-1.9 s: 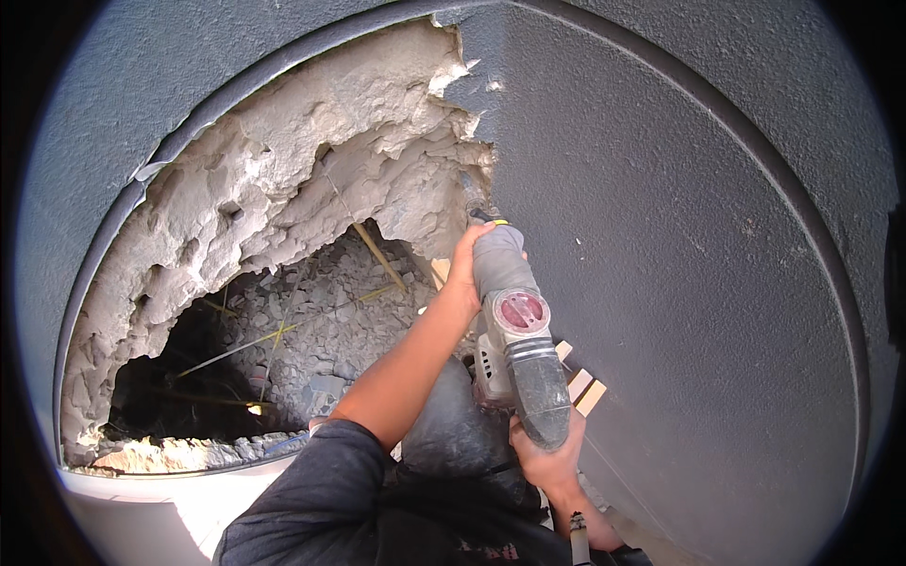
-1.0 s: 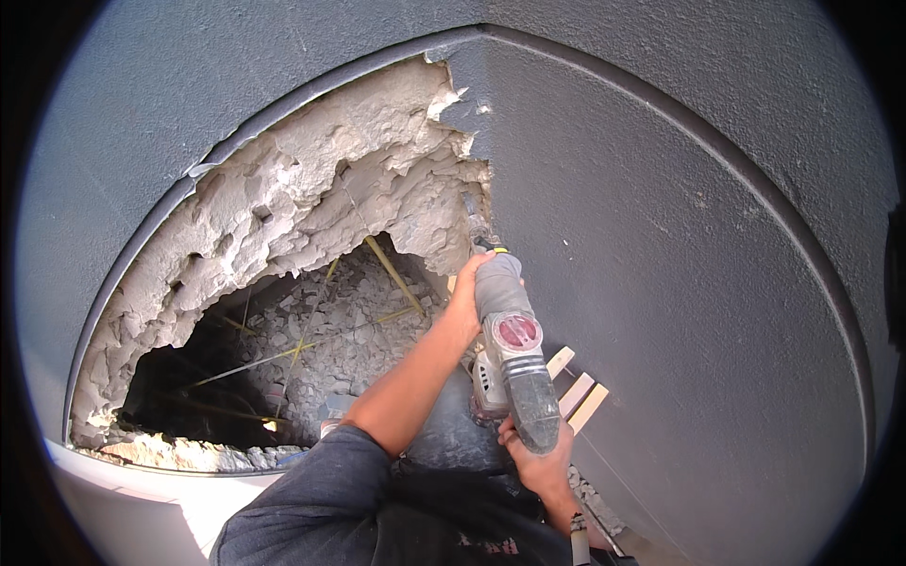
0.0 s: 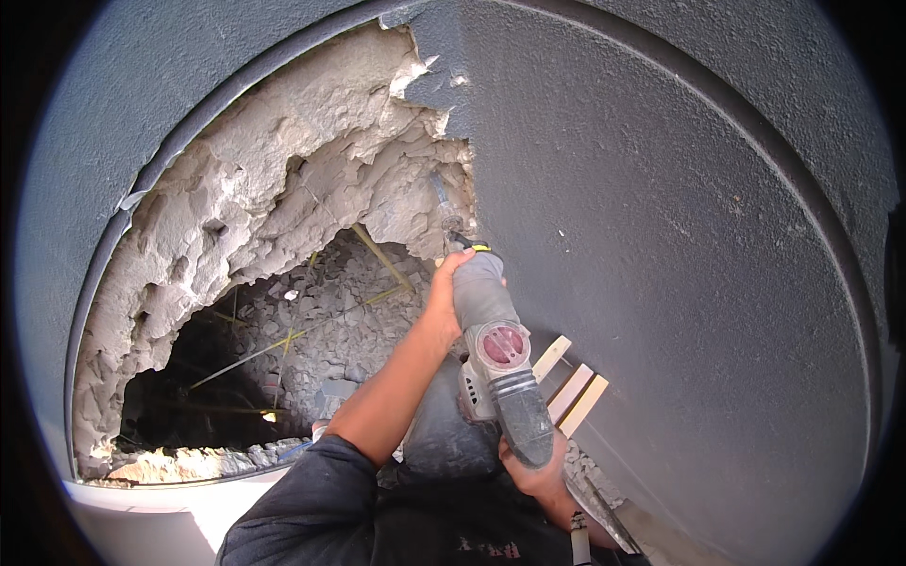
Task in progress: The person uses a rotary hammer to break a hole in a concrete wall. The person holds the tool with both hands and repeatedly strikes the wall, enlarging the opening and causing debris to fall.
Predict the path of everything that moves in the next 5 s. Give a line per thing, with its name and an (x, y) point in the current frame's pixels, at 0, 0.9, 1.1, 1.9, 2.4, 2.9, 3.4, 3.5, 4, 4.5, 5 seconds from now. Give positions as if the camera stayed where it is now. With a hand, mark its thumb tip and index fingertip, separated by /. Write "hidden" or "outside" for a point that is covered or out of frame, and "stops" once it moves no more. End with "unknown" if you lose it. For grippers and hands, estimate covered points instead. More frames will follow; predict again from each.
gray rotary hammer with red dial: (500, 354) (492, 348) (487, 418) (488, 331) (520, 368) (494, 448) (461, 401) (461, 408) (402, 281) (360, 370) (386, 483)
left hand: (468, 242)/(488, 256) (456, 237)/(479, 255) (450, 287)/(479, 304) (454, 243)/(475, 259) (485, 273)/(504, 289) (449, 339)/(475, 347) (416, 296)/(445, 308) (414, 294)/(443, 306) (378, 198)/(399, 212) (337, 269)/(366, 281) (339, 368)/(379, 374)
right hand: (503, 440)/(508, 427) (493, 454)/(491, 442) (491, 521)/(485, 507) (497, 429)/(497, 421) (529, 455)/(529, 443) (504, 534)/(501, 526) (478, 491)/(476, 482) (476, 487)/(473, 479) (405, 366)/(404, 354) (361, 461)/(357, 450) (396, 565)/(395, 558)

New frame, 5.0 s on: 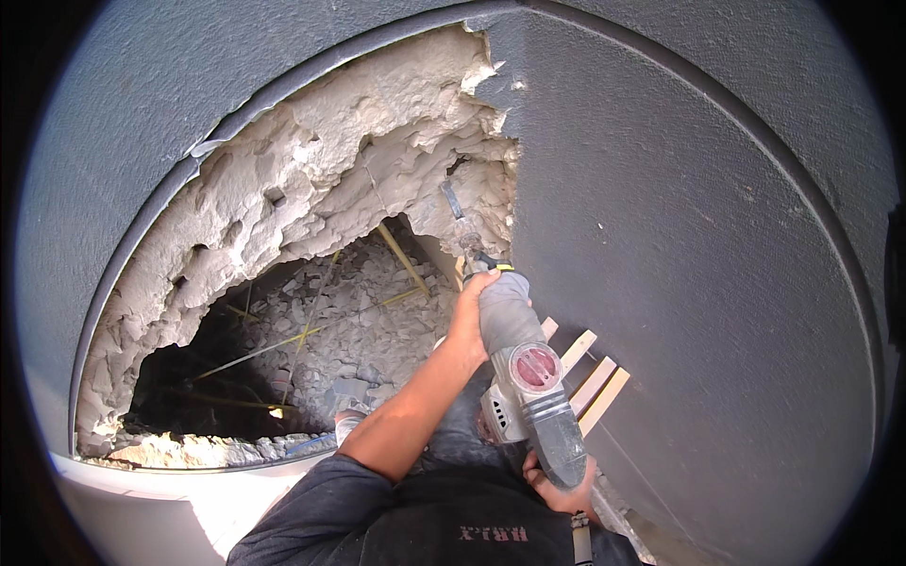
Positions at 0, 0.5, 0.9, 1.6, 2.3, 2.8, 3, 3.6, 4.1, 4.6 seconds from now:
gray rotary hammer with red dial: (529, 375) (499, 326) (496, 328) (517, 319) (513, 370) (471, 256) (472, 282) (518, 433) (518, 376) (472, 314)
left hand: (493, 270)/(515, 285) (467, 237)/(488, 251) (465, 240)/(485, 252) (484, 229)/(501, 245) (472, 270)/(492, 280) (445, 185)/(459, 198) (440, 205)/(459, 219) (474, 331)/(498, 340) (473, 279)/(494, 288) (439, 238)/(458, 248)
right hand: (529, 471)/(530, 462) (504, 420)/(504, 415) (507, 412)/(504, 410) (522, 414)/(521, 405) (528, 457)/(526, 448) (481, 337)/(479, 322) (479, 378)/(475, 356) (525, 522)/(523, 510) (536, 471)/(536, 465) (487, 405)/(482, 389)

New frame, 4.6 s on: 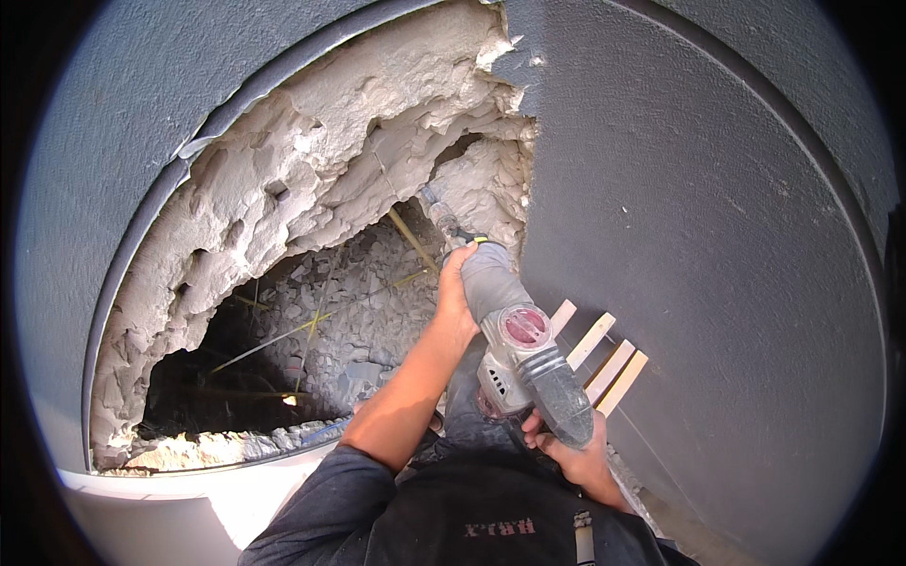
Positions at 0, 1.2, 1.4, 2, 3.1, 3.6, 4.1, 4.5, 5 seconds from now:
gray rotary hammer with red dial: (520, 337) (583, 402) (579, 335) (555, 217) (578, 215) (601, 236) (613, 246) (624, 265) (437, 415)
left hand: (473, 244)/(493, 254) (561, 303)/(571, 316) (553, 257)/(564, 272) (534, 178)/(546, 190) (555, 179)/(566, 188) (576, 196)/(586, 205) (586, 200)/(597, 210) (584, 218)/(598, 228) (371, 367)/(386, 364)
right hand: (542, 440)/(536, 425) (593, 490)/(592, 467) (592, 414)/(591, 397) (570, 247)/(569, 242) (596, 245)/(593, 242) (622, 267)/(619, 264) (634, 280)/(632, 277) (658, 310)/(652, 301) (486, 487)/(480, 460)

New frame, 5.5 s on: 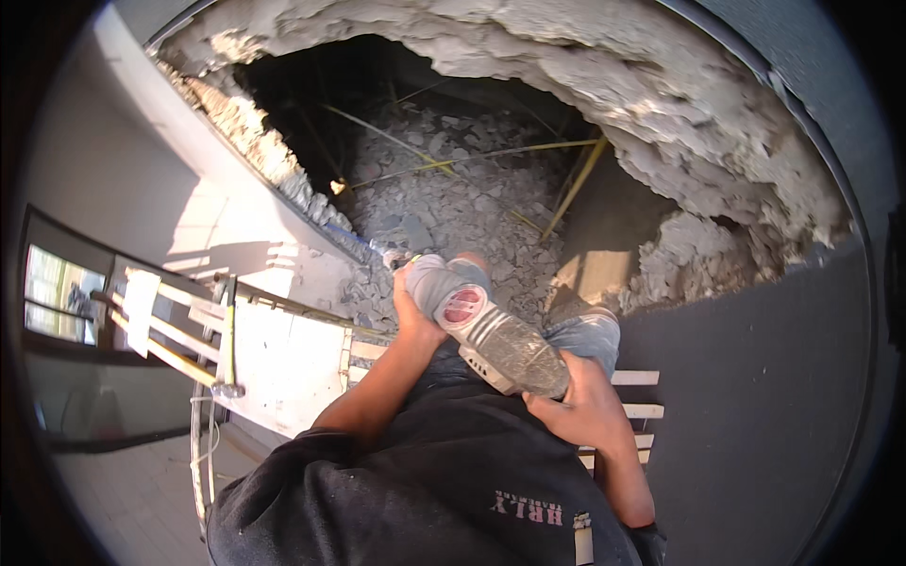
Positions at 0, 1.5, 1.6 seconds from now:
gray rotary hammer with red dial: (473, 320) (207, 367) (206, 365)
left hand: (406, 258)/(434, 256) (206, 340)/(204, 347) (207, 339)/(204, 345)
right hand: (528, 394)/(534, 366) (277, 323)/(289, 317) (278, 322)/(289, 315)

